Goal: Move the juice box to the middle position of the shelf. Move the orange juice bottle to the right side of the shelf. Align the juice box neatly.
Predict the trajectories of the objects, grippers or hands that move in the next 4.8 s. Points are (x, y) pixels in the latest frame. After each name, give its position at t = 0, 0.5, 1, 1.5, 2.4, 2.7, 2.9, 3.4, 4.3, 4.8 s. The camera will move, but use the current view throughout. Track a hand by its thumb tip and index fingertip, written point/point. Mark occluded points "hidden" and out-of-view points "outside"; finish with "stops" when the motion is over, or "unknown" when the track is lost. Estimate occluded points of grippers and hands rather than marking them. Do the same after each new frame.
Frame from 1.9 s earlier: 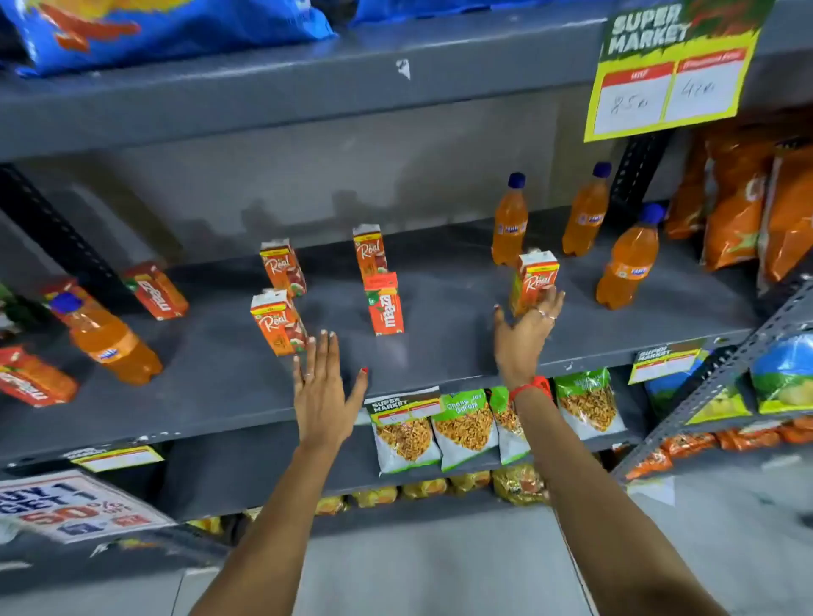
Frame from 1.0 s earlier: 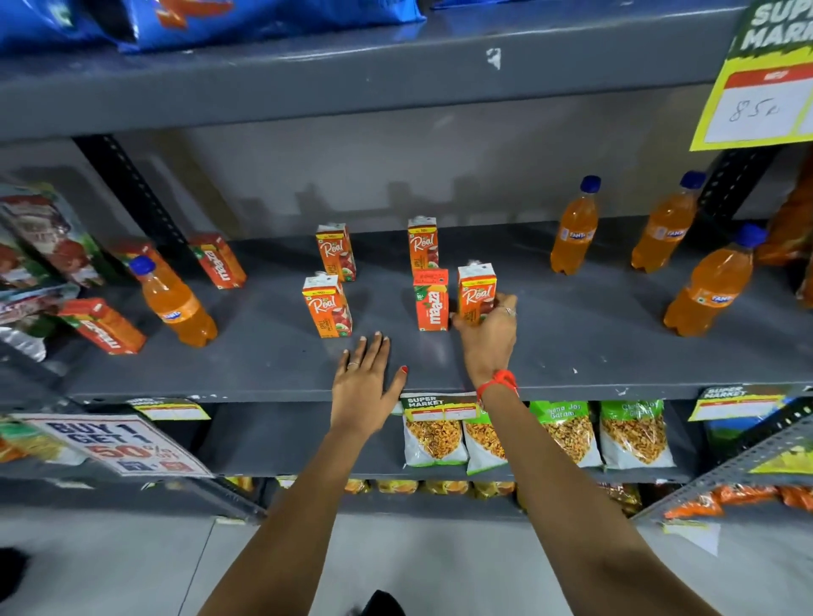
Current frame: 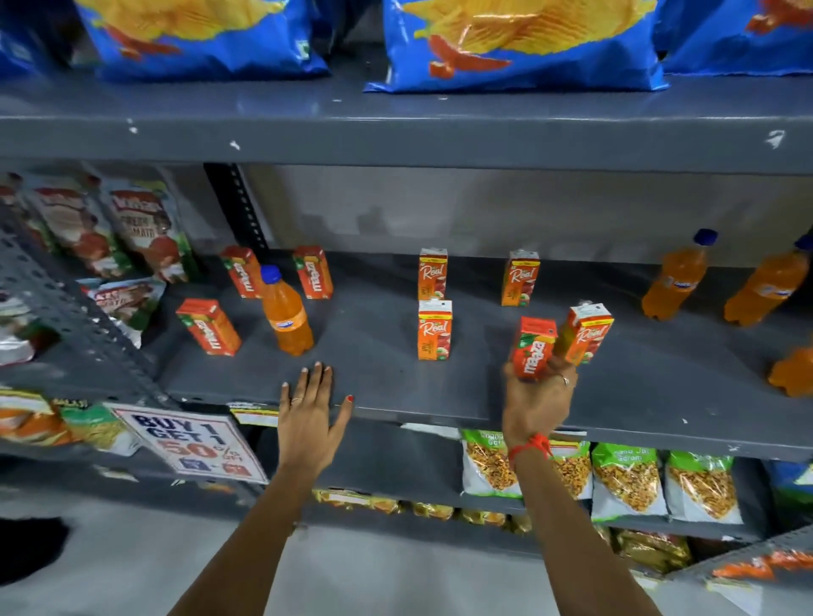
Real juice box: (584, 334) (584, 334) (584, 334) (584, 334) (584, 334) (584, 334) (584, 334) (584, 334) (582, 334) (537, 332)
red Maaza juice box: (533, 349) (375, 336) (349, 313) stops
orange Fanta bottle with blue cap: (287, 315) (287, 315) (287, 315) (285, 314) (518, 357) (682, 350) (724, 347) (709, 332) (702, 340) (702, 340)
left hand: (353, 393)/(325, 370) (323, 394)/(302, 368) (323, 395)/(303, 367) (320, 395)/(303, 367) (460, 417)/(443, 378) (541, 411)/(527, 379) (540, 409)/(522, 383) (546, 409)/(527, 385) (493, 413)/(463, 375) (478, 415)/(458, 376)
right hand: (507, 384)/(534, 376) (351, 352)/(384, 345) (331, 330)/(364, 315) (269, 332)/(296, 296) (497, 369)/(534, 350) (660, 353)/(706, 348) (706, 348)/(751, 347) (689, 335)/(731, 332) (559, 357)/(603, 324) (512, 348)/(545, 331)

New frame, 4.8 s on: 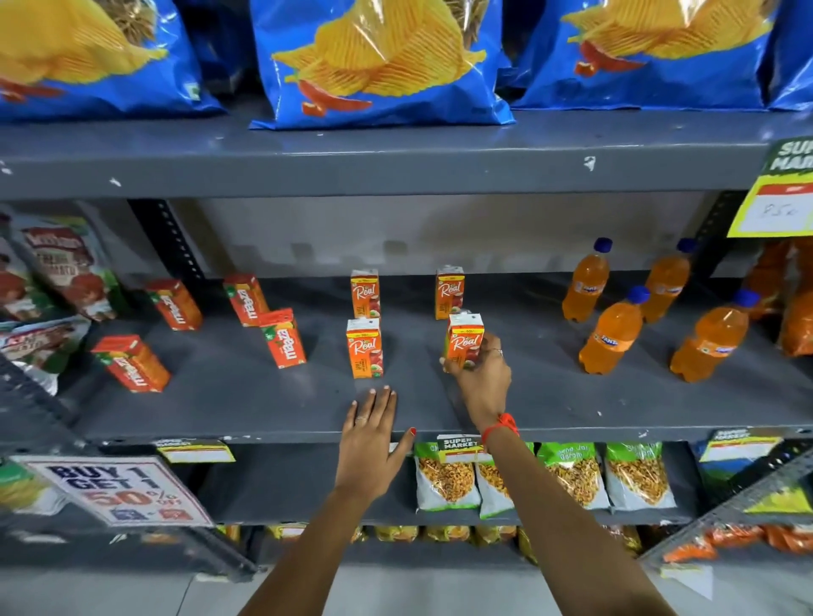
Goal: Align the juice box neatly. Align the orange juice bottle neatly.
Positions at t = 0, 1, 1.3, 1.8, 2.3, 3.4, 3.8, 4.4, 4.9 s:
red Maaza juice box: (282, 338) (282, 338) (285, 338) (242, 349) (235, 356) (223, 360) stops
left hand: (411, 428)/(392, 391) (268, 420)/(251, 398) (199, 420)/(188, 394) (194, 414)/(183, 391) (179, 352)/(218, 346) (291, 377)/(299, 355) (324, 354)/(356, 343) (324, 356)/(351, 350) (378, 372)/(390, 357)
right hand: (441, 360)/(471, 340) (335, 399)/(337, 378) (273, 363)/(308, 319) (228, 370)/(239, 343) (227, 354)/(250, 337) (383, 371)/(393, 357) (376, 355)/(372, 348) (376, 357)/(376, 348) (478, 369)/(479, 356)

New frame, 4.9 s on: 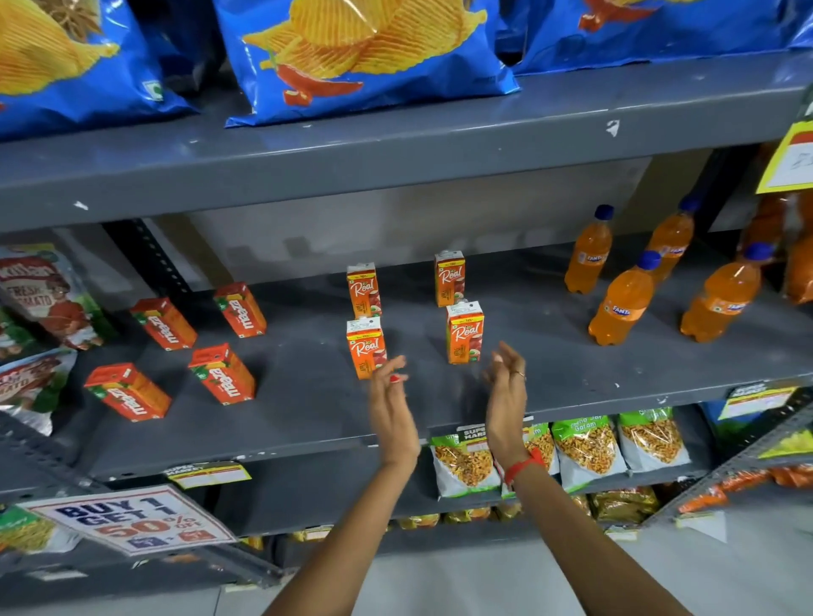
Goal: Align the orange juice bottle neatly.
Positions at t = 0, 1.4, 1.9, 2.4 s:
left hand: (393, 372)/(403, 355) (467, 360)/(462, 345) (595, 278)/(608, 281) (613, 298)/(629, 293)
right hand: (495, 356)/(493, 342) (583, 348)/(578, 336) (650, 311)/(638, 300) (669, 304)/(630, 303)

